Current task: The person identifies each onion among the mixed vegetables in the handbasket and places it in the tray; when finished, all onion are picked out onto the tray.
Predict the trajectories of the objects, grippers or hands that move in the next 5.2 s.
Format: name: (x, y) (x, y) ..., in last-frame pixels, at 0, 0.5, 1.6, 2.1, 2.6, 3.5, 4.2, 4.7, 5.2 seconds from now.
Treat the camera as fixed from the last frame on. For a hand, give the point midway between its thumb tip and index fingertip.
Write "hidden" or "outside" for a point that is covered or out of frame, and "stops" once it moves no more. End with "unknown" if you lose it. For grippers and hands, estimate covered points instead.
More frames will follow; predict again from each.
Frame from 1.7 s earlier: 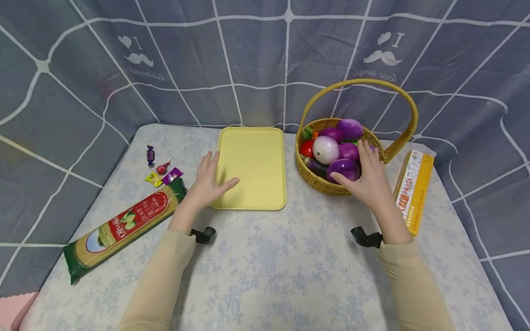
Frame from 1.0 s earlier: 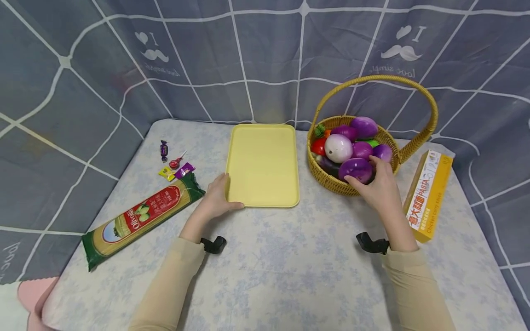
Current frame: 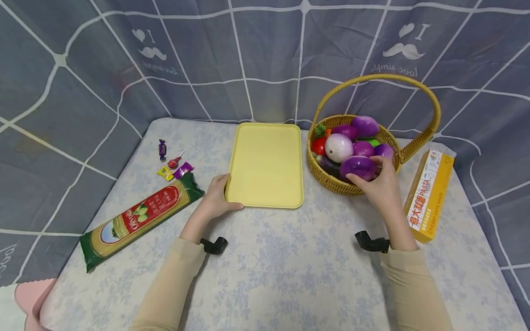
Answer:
yellow tray: (267, 165) (266, 165) (266, 165) (265, 172) (268, 179) stops
glossy purple onion: (357, 169) (334, 155) (262, 150) (258, 153) (257, 154) (261, 151) stops
left hand: (232, 189) (232, 191) (228, 189) (225, 197) (226, 201) (235, 205) stops
right hand: (359, 165) (336, 150) (261, 145) (257, 148) (256, 148) (283, 147) (354, 141) (349, 142) (343, 142)

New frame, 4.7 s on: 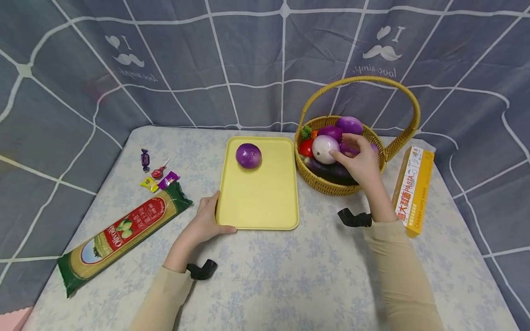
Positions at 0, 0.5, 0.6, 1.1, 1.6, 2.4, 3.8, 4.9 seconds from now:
white onion: (325, 149) (325, 149) (326, 149) (323, 149) (319, 144) (273, 149) (270, 154) (271, 155)
right hand: (335, 143) (329, 143) (328, 143) (322, 146) (321, 141) (275, 146) (274, 151) (326, 152)

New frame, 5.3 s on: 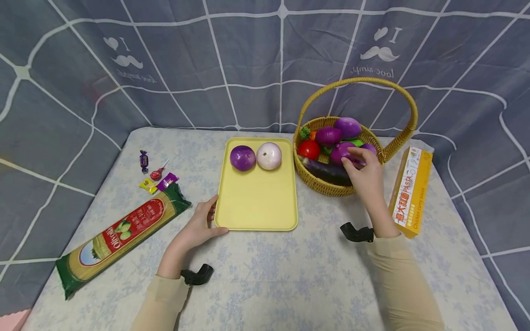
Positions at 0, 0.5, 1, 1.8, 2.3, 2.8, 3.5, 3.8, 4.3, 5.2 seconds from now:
magenta onion: (343, 154) (344, 155) (345, 154) (343, 153) (343, 154) (311, 162) (263, 179) (254, 181) (247, 183) (241, 180)
right hand: (342, 154) (346, 153) (343, 152) (341, 150) (341, 152) (309, 159) (261, 177) (251, 178) (246, 181) (254, 179)

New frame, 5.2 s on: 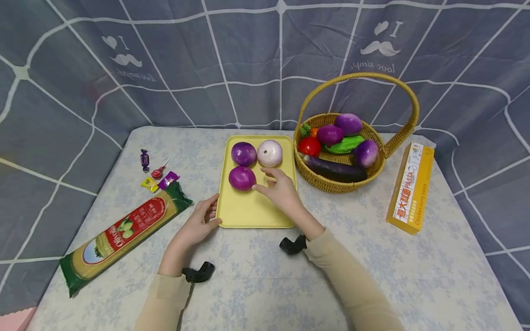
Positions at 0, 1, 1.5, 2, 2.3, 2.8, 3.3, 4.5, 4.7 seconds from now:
violet and white onion: (366, 154) (366, 154) (367, 152) (366, 151) (364, 150) (361, 151) (362, 149) (279, 170) (272, 173)
right hand: (255, 177) (340, 151) (361, 145) (360, 143) (361, 146) (359, 149) (360, 149) (282, 167) (273, 171)

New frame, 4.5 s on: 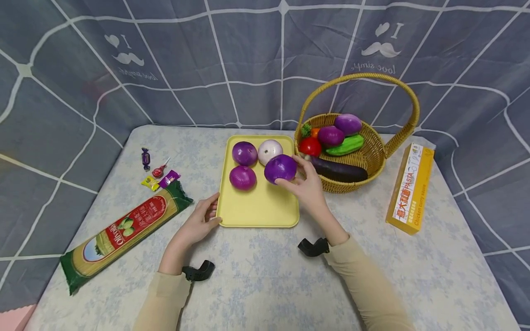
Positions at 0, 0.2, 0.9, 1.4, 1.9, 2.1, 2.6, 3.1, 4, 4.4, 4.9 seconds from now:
violet and white onion: (280, 169) (273, 173) (272, 177) stops
magenta striped onion: (330, 136) (330, 136) (330, 136) (330, 136) (330, 136) (330, 136) (330, 136) (331, 136) (332, 137) (328, 142) (292, 169)
right hand: (283, 167) (274, 171) (273, 177) (275, 172) (314, 141) (327, 133) (333, 130) (332, 132) (333, 136) (330, 140) (295, 167)

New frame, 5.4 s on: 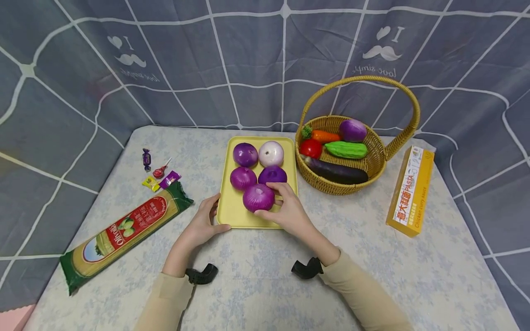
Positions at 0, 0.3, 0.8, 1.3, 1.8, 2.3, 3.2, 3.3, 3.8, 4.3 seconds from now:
magenta striped onion: (258, 198) (251, 204) stops
right hand: (258, 199) (249, 204) (249, 203) (249, 204) (262, 202) (310, 160) (359, 122) (359, 121) (356, 120) (353, 127)

